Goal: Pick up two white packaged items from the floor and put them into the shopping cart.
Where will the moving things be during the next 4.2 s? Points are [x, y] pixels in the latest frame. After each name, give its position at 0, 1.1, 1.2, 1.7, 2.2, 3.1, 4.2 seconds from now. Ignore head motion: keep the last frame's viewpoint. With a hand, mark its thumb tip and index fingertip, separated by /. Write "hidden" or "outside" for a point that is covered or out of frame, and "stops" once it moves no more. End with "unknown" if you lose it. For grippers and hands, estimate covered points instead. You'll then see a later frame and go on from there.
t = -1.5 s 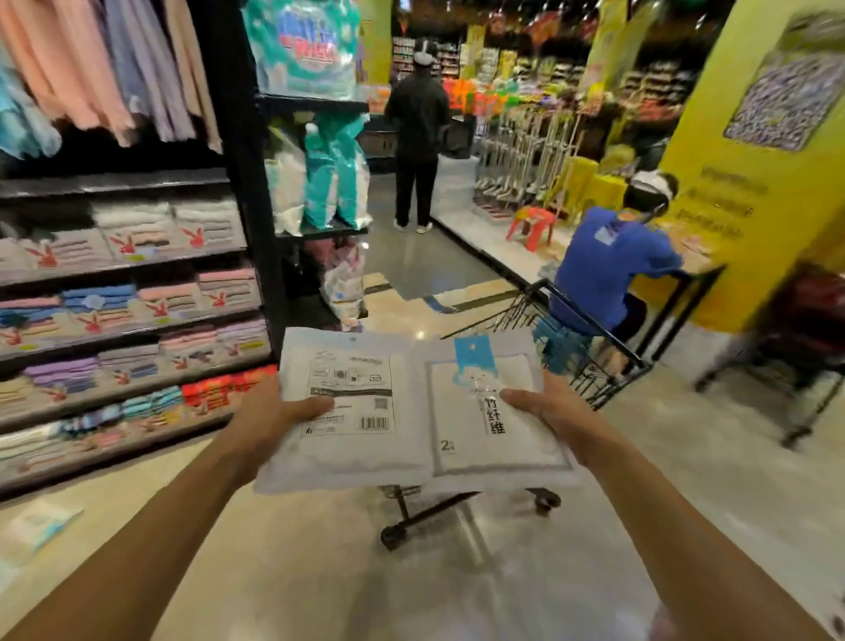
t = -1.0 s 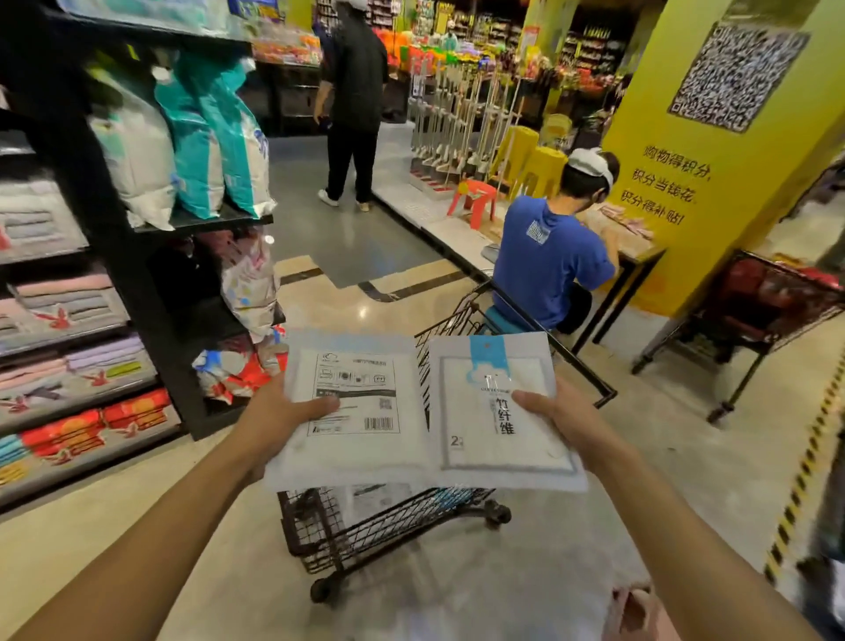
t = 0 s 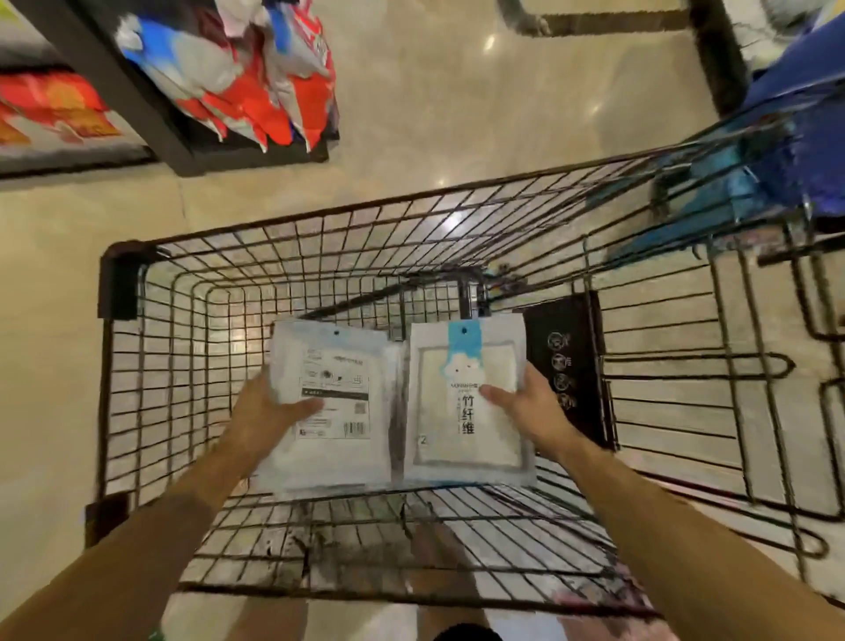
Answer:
white packaged cloth: [330, 404] [337, 424] [320, 431] [320, 431] hidden hidden hidden
white packaged cloth: [467, 400] [450, 417] [450, 427] hidden hidden hidden hidden
left hand: [322, 407]/[308, 376] [304, 432]/[272, 403] [290, 416]/[266, 386] unknown
right hand: [483, 393]/[490, 368] [472, 408]/[495, 393] [456, 384]/[481, 360] unknown

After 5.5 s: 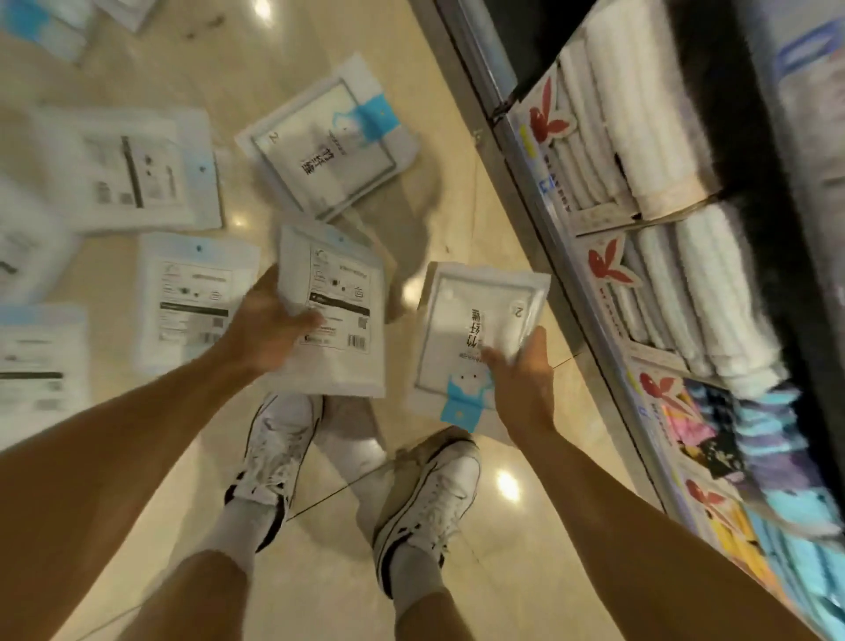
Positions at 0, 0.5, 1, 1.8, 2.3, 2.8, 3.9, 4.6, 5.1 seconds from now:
white packaged cloth: [331, 311] hidden hidden hidden hidden hidden hidden outside outside
white packaged cloth: [475, 346] hidden hidden hidden hidden hidden hidden outside outside

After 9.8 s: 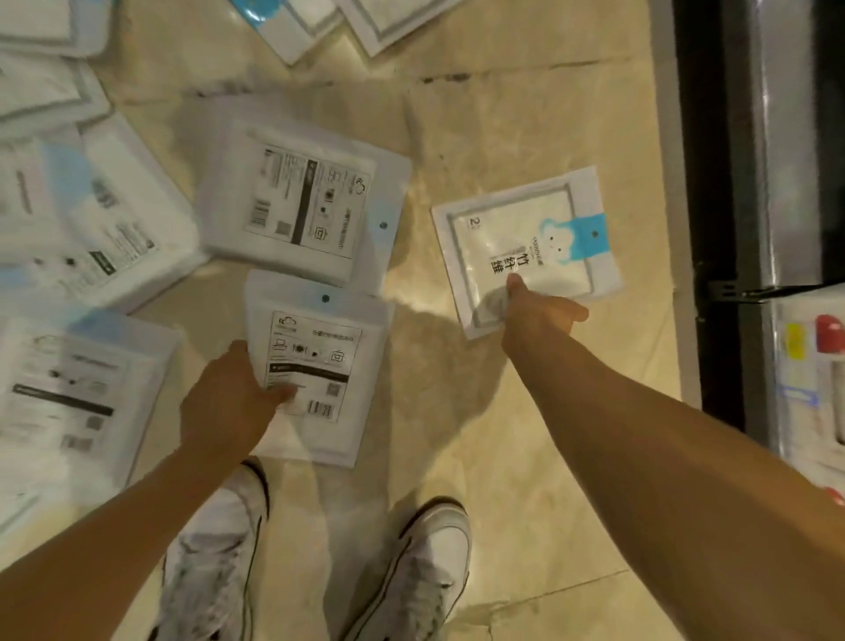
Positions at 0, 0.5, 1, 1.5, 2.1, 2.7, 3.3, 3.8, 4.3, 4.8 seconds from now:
white packaged cloth: [317, 367] [129, 345] hidden hidden hidden hidden hidden hidden hidden outside
white packaged cloth: [526, 250] outside hidden hidden hidden hidden hidden hidden hidden outside
right hand: [512, 274]/[553, 312] outside unknown

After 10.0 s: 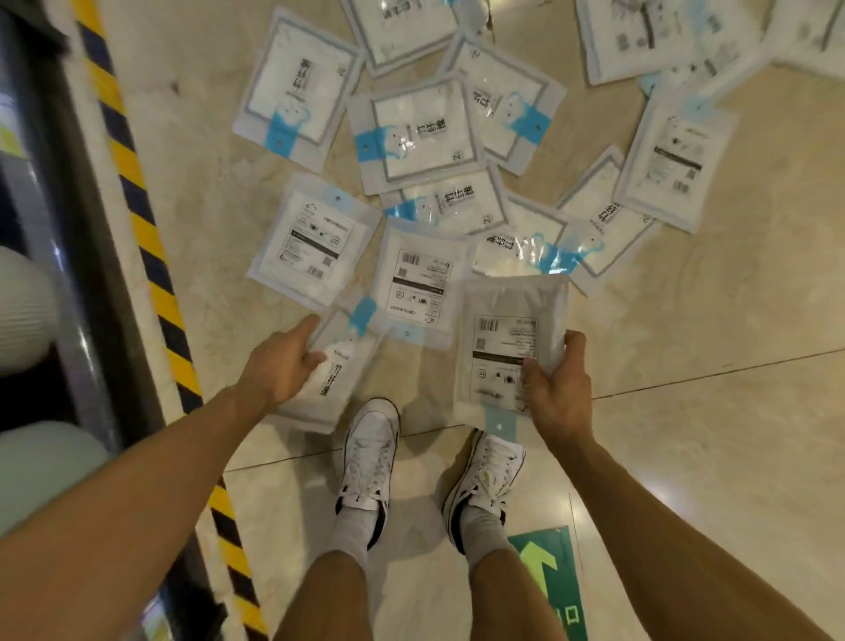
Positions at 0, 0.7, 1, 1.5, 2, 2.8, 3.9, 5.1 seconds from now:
white packaged cloth: [330, 363] hidden hidden hidden hidden hidden outside hidden
white packaged cloth: [508, 354] hidden hidden hidden hidden hidden outside hidden

